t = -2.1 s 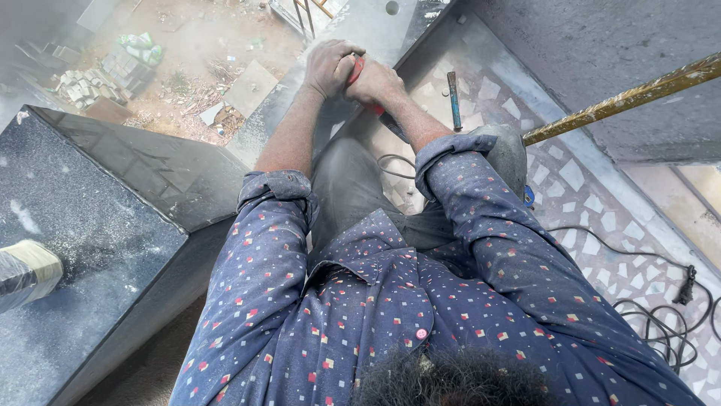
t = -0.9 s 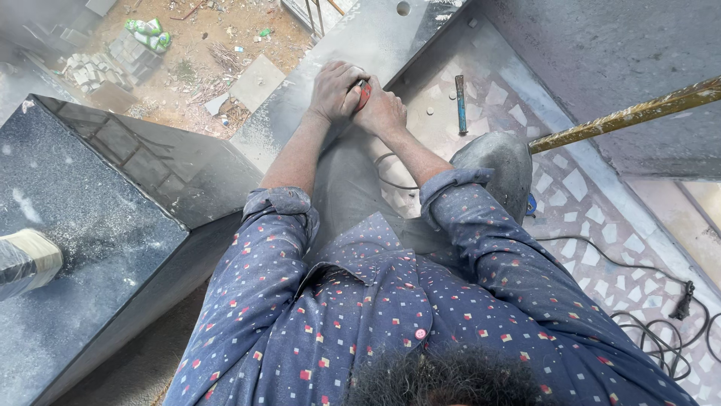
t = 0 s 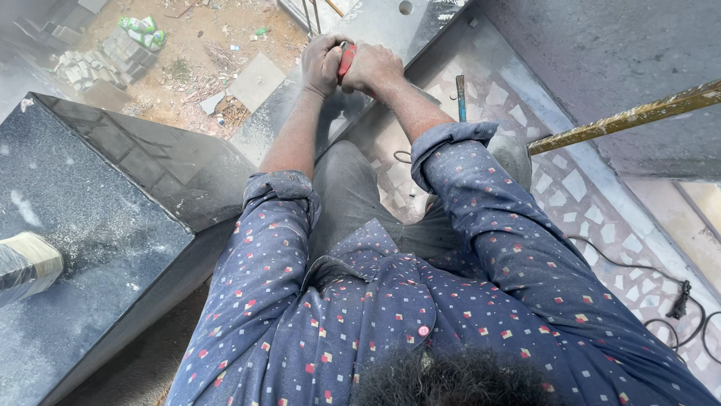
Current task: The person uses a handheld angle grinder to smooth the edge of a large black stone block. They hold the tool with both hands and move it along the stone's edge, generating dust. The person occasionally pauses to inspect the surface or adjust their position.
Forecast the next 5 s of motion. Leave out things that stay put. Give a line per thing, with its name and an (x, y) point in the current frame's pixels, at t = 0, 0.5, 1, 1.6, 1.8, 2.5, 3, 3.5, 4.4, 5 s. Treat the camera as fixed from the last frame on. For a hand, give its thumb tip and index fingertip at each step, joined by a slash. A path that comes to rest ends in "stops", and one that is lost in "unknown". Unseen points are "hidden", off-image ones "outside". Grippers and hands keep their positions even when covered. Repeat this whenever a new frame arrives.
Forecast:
red and black corded angle grinder: (358, 69) (361, 85) (370, 87) (367, 74) (360, 68) (360, 81) (365, 93) (369, 91) (364, 69) (372, 79)
left hand: (337, 50)/(348, 43) (342, 70)/(347, 61) (358, 74)/(362, 65) (350, 52)/(357, 46) (339, 51)/(349, 44) (330, 65)/(338, 52) (339, 76)/(346, 63) (355, 77)/(358, 64) (335, 58)/(340, 46) (356, 68)/(359, 57)
right hand: (352, 92)/(362, 61) (350, 96)/(360, 69) (357, 99)/(370, 75) (355, 93)/(368, 62) (353, 91)/(363, 60) (349, 92)/(354, 65) (352, 100)/(359, 73) (360, 104)/(368, 73) (354, 88)/(354, 60) (364, 95)/(369, 72)

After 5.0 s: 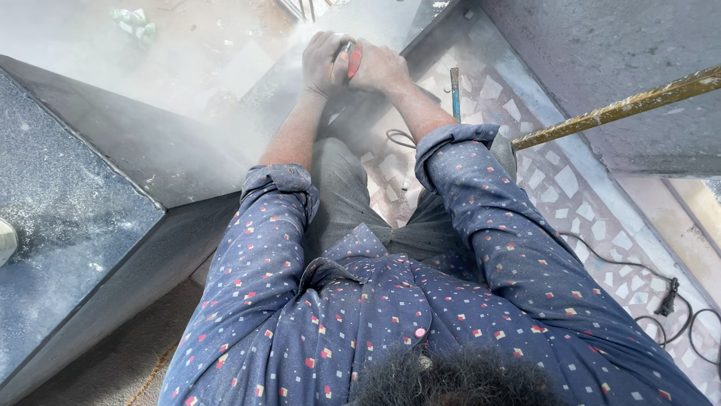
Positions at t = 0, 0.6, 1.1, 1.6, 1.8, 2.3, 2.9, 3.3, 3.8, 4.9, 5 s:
left hand: (346, 53)/(349, 42) (359, 52)/(367, 35) (342, 40)/(349, 25) (351, 49)/(356, 32) (348, 46)/(355, 32) (343, 48)/(350, 31) (308, 124)/(302, 120) (346, 55)/(351, 67) (347, 54)/(357, 67) (343, 48)/(352, 59) (342, 48)/(353, 60)
right hand: (354, 83)/(360, 59) (361, 76)/(359, 59) (356, 71)/(360, 61) (359, 72)/(365, 65) (353, 68)/(363, 60) (353, 67)/(360, 53) (358, 82)/(357, 52) (349, 70)/(356, 52) stops

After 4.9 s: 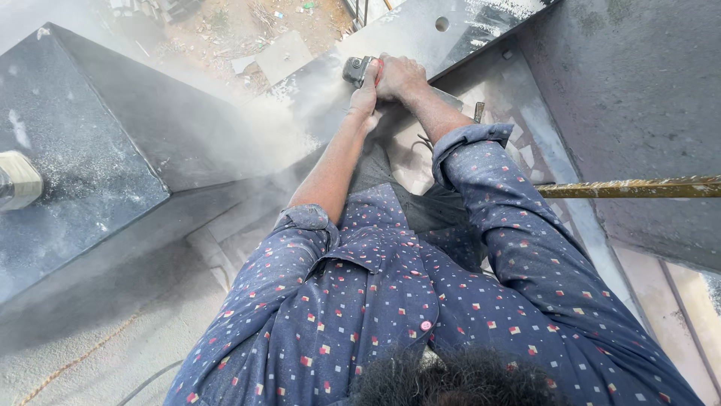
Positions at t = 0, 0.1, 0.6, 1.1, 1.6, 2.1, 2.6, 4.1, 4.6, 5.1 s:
red and black corded angle grinder: (390, 78) (392, 82) (393, 83) (411, 71) (438, 95) (473, 139) (502, 150) (432, 152) (397, 159) (395, 159)
blue metal chisel: (479, 114) (479, 114) (479, 114) (479, 114) (479, 114) (479, 114) (479, 114) (479, 114) (468, 128) (450, 167)
left hand: (374, 65)/(383, 75) (374, 65)/(383, 76) (374, 68)/(383, 78) (387, 91)/(402, 87) (436, 164)/(423, 125) (444, 196)/(458, 153) (488, 189)/(502, 152) (440, 146)/(447, 138) (404, 156)/(415, 146) (407, 155)/(407, 151)
right hand: (373, 87)/(384, 68) (375, 88)/(385, 69) (375, 87)/(385, 69) (393, 84)/(407, 56) (427, 71)/(433, 57) (473, 113)/(484, 102) (485, 160)/(515, 150) (487, 218)/(494, 190) (451, 154)/(469, 146) (448, 171)/(445, 172)

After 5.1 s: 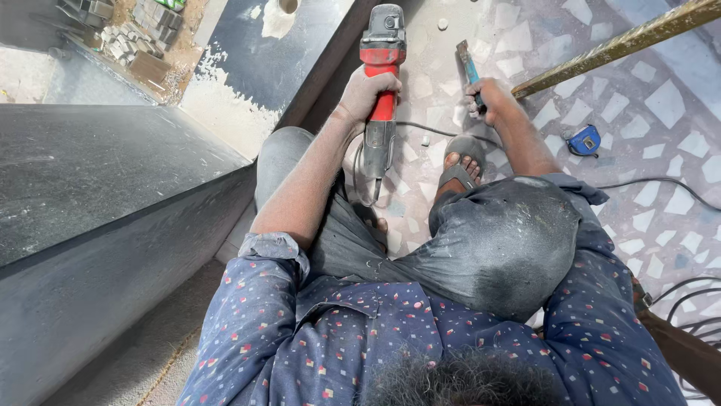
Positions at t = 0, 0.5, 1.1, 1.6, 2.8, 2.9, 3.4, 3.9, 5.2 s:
red and black corded angle grinder: (382, 99) (373, 96) (371, 94) (373, 101) (397, 104) (393, 90) (396, 122) (389, 125) (325, 124)
blue metal chisel: (471, 77) (527, 9) (417, 34) (485, 15) (444, 22) outside (499, 26) (478, 24) (506, 39)
left hand: (395, 87)/(394, 82) (388, 82)/(387, 77) (381, 78)/(385, 71) (386, 73)/(390, 71) (404, 86)/(406, 70) (411, 89)/(413, 76) (415, 109)/(422, 96) (404, 99)/(413, 86) (301, 123)/(357, 89)
right hand: (470, 84)/(467, 86) (521, 5)/outside (430, 52)/(429, 34) (451, 32)/(448, 21) (456, 18)/(448, 5) (462, 28)/(454, 16) (466, 55)/(460, 44) (453, 43)/(446, 32) (491, 52)/(489, 51)

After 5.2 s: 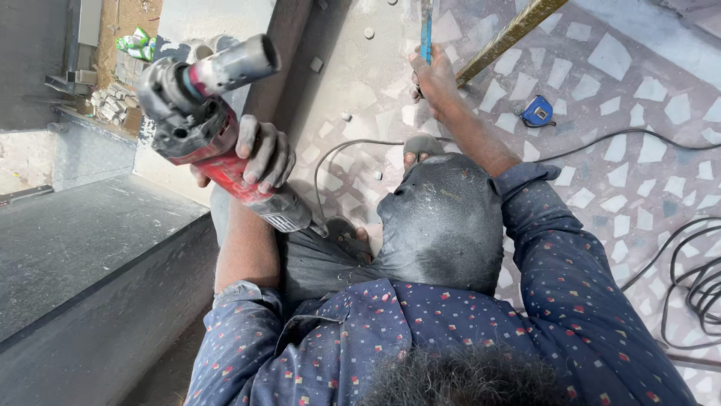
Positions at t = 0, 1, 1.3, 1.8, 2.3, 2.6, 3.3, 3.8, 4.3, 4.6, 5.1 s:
red and black corded angle grinder: (237, 175) (290, 138) (304, 110) (332, 39) (373, 107) (361, 81) (271, 21) (263, 45) (260, 45) (259, 42) (249, 33)
blue metal chisel: (426, 39) (401, 73) (395, 71) stops
left hand: (216, 177)/(257, 137) (283, 125)/(299, 93) (310, 111)/(302, 84) (245, 76)/(202, 77) (302, 3)/outside (352, 117)/(352, 78) (354, 96)/(341, 75) (223, 47)/(243, 30) (220, 53)/(238, 33) (220, 56)/(242, 34) (208, 49)/(231, 27)
right hand: (413, 56)/(414, 54) (408, 103)/(406, 80) (331, 113)/(323, 81) (303, 17)/outside (354, 83)/(362, 42) (337, 51)/(340, 15) (233, 23)/(235, 12) (235, 56)/(245, 44) (232, 60)/(241, 45) (236, 61)/(242, 40) (228, 51)/(235, 28)

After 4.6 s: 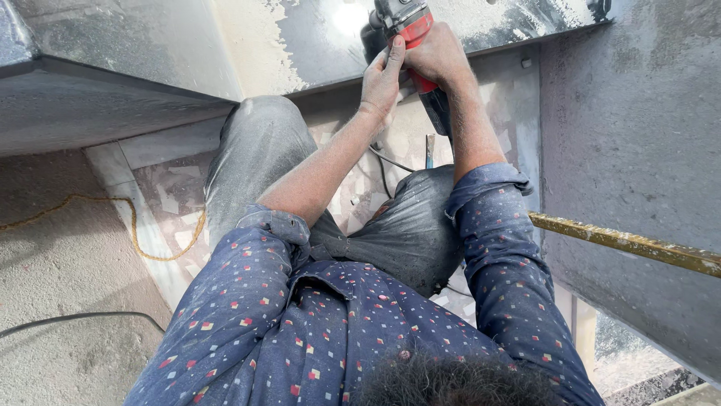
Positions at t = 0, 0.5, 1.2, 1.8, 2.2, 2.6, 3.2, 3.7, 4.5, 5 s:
red and black corded angle grinder: (419, 62) (427, 55) (433, 56) (424, 59) (433, 58) (440, 62) (400, 81) (327, 122) (277, 105) (362, 38)
left hand: (396, 41)/(408, 39) (406, 34)/(416, 33) (407, 36)/(414, 34) (398, 39)/(407, 40) (407, 40)/(413, 44) (423, 45)/(426, 31) (397, 114)/(406, 122) (352, 163)/(327, 168) (295, 147)/(256, 141) (377, 102)/(354, 83)
right hand: (396, 52)/(408, 44) (403, 44)/(416, 37) (405, 47)/(419, 36) (399, 51)/(413, 40) (404, 53)/(416, 37) (426, 48)/(431, 31) (396, 68)/(384, 52) (323, 98)/(303, 101) (288, 71)/(262, 78) outside

